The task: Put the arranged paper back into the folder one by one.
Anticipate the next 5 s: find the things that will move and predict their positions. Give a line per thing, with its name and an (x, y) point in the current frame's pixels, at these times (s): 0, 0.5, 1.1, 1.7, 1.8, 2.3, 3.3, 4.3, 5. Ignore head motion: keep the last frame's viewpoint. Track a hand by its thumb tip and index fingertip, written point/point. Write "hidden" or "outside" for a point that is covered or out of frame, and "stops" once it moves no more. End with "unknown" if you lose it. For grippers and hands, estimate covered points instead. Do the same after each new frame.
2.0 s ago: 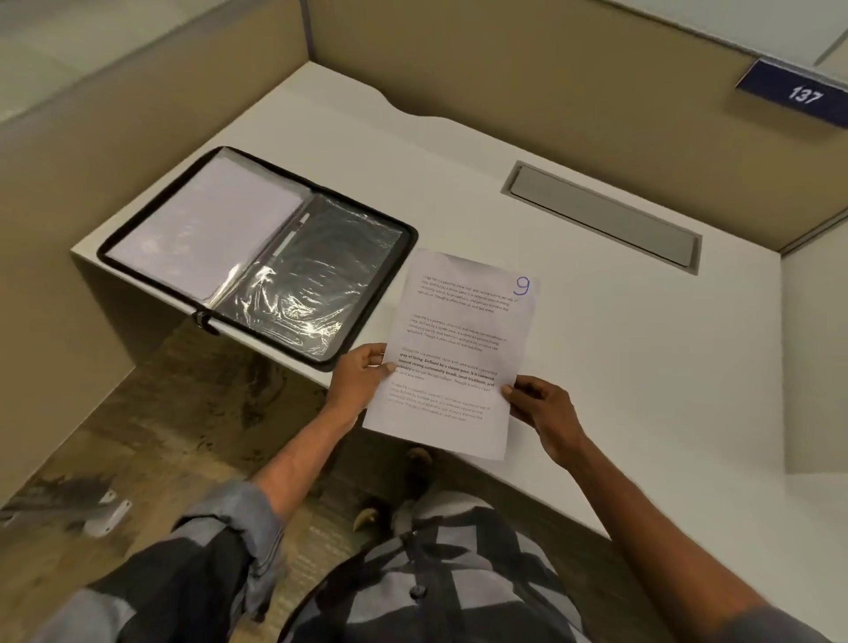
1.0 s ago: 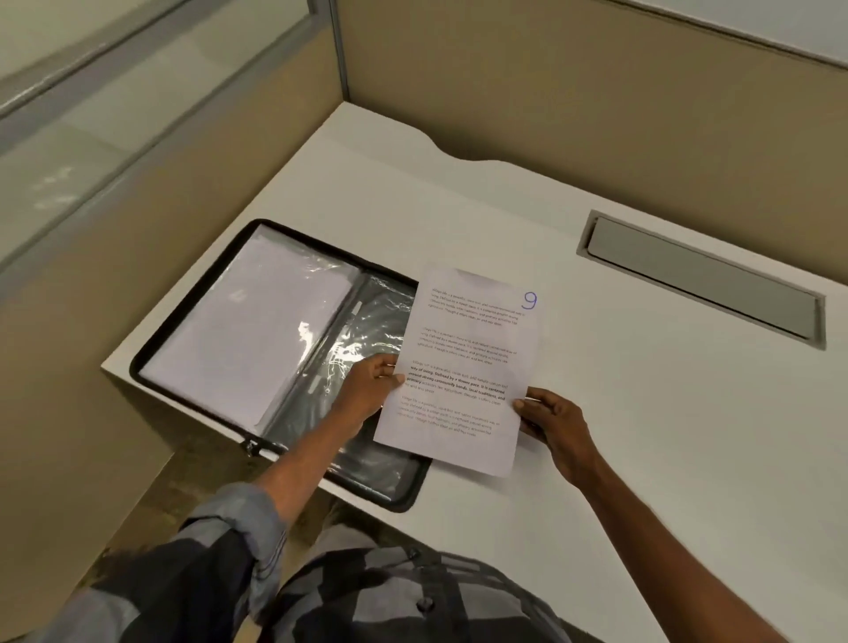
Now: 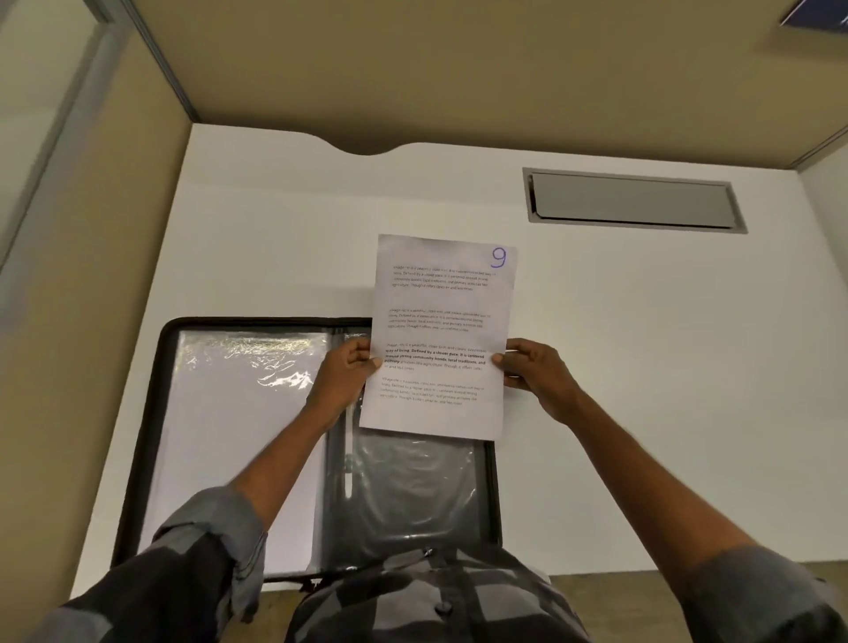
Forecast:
printed paper sheet marked 9: (439, 338) (467, 257) (429, 207) (390, 242) (399, 245) (409, 247) (396, 318) (406, 363) (408, 445)
left hand: (381, 360)/(380, 348) (366, 381)/(380, 354) (380, 367)/(377, 359) (393, 369)/(389, 338) (399, 370)/(394, 328) (373, 348)/(366, 329) (384, 394)/(384, 361) (390, 423)/(379, 382) (413, 488)/(404, 438)
right hand: (495, 357)/(490, 351) (510, 293)/(509, 287) (457, 266)/(458, 259) (439, 279)/(437, 272) (444, 278)/(443, 272) (456, 276)/(453, 270) (430, 279)/(430, 274) (396, 288)/(387, 282) (398, 364)/(392, 356)

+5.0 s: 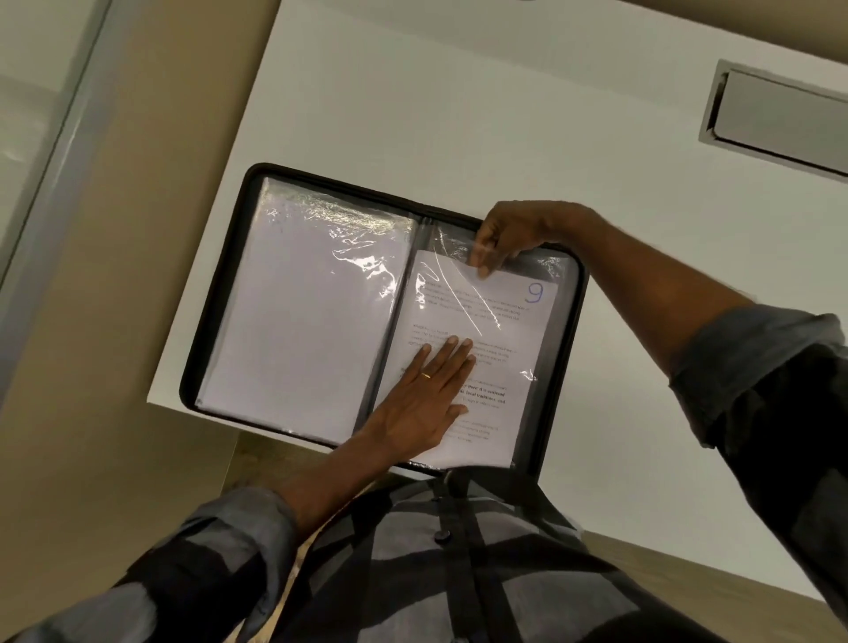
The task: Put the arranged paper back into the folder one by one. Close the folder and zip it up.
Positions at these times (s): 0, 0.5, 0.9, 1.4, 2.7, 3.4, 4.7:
printed paper sheet marked 9: (468, 363) (457, 367) (457, 367) (410, 319) (321, 325) hidden hidden
left hand: (462, 407)/(467, 356) (512, 443)/(506, 379) (503, 429)/(512, 385) (442, 508)/(369, 404) (250, 396)/(241, 367) (465, 531)/(469, 434) (248, 390)/(221, 353)
right hand: (483, 277)/(477, 266) (545, 317)/(536, 302) (551, 398)/(555, 369) (361, 477)/(357, 430) (280, 391)/(320, 344) (468, 411)/(485, 368) (405, 459)/(425, 406)

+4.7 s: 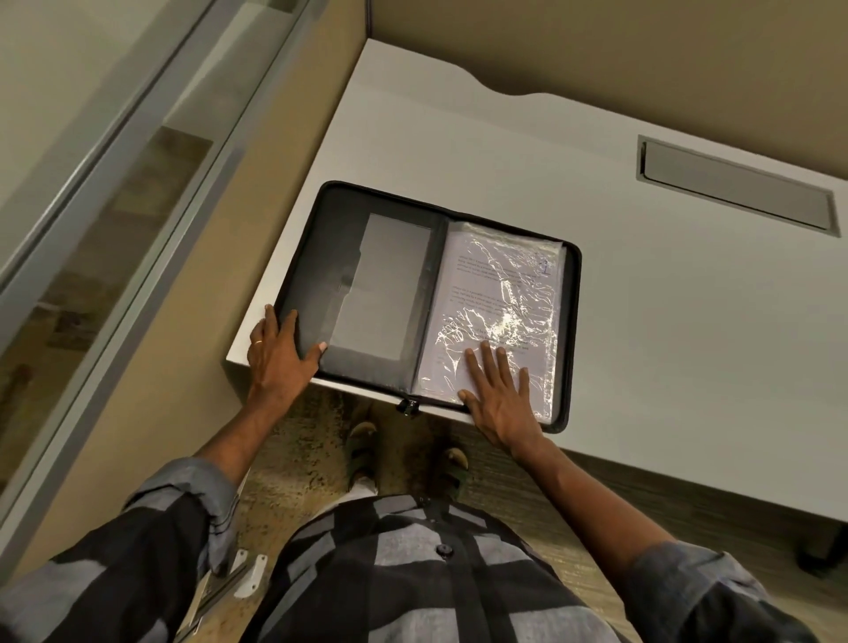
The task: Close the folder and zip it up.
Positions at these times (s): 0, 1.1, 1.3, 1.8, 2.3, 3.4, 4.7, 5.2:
maroon zip folder with plastic sleeves: (428, 305) (530, 299) (529, 315) (522, 315) (521, 312) (518, 312) (518, 307) (521, 302)
left hand: (321, 345)/(296, 317) (529, 423)/(522, 342) (469, 423)/(477, 360) (411, 408)/(424, 356) (417, 412)/(429, 359) (414, 390)/(443, 358) (508, 386)/(518, 343) (509, 385)/(518, 345)
right hand: (463, 390)/(473, 351) (605, 333)/(617, 304) (552, 383)/(564, 355) (516, 408)/(538, 364) (427, 426)/(440, 403) (530, 423)/(532, 427) (610, 279)/(612, 291) (560, 203)/(558, 211)

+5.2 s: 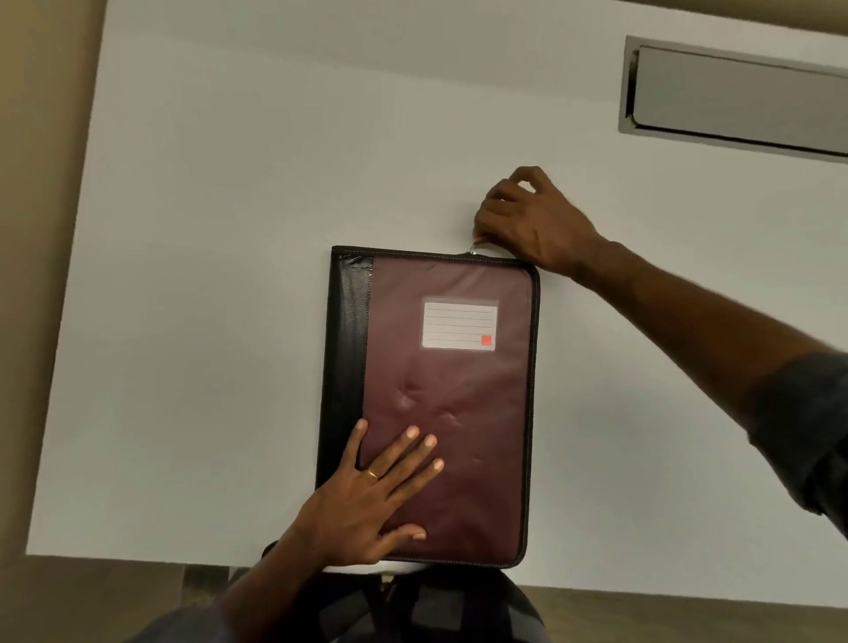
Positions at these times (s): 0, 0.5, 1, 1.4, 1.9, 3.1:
maroon zip folder with plastic sleeves: (427, 404) (424, 403) (426, 408) (426, 427) (396, 432) (135, 449)
left hand: (420, 523)/(433, 456) (423, 519)/(433, 452) (423, 518)/(434, 454) (355, 496)/(335, 439) (298, 459)/(285, 427) (138, 537)/(125, 481)
right hand: (482, 218)/(484, 224) (348, 220)/(361, 223) (429, 282)/(428, 260) (501, 484)/(533, 448) (492, 493)/(490, 471) (186, 548)/(202, 477)

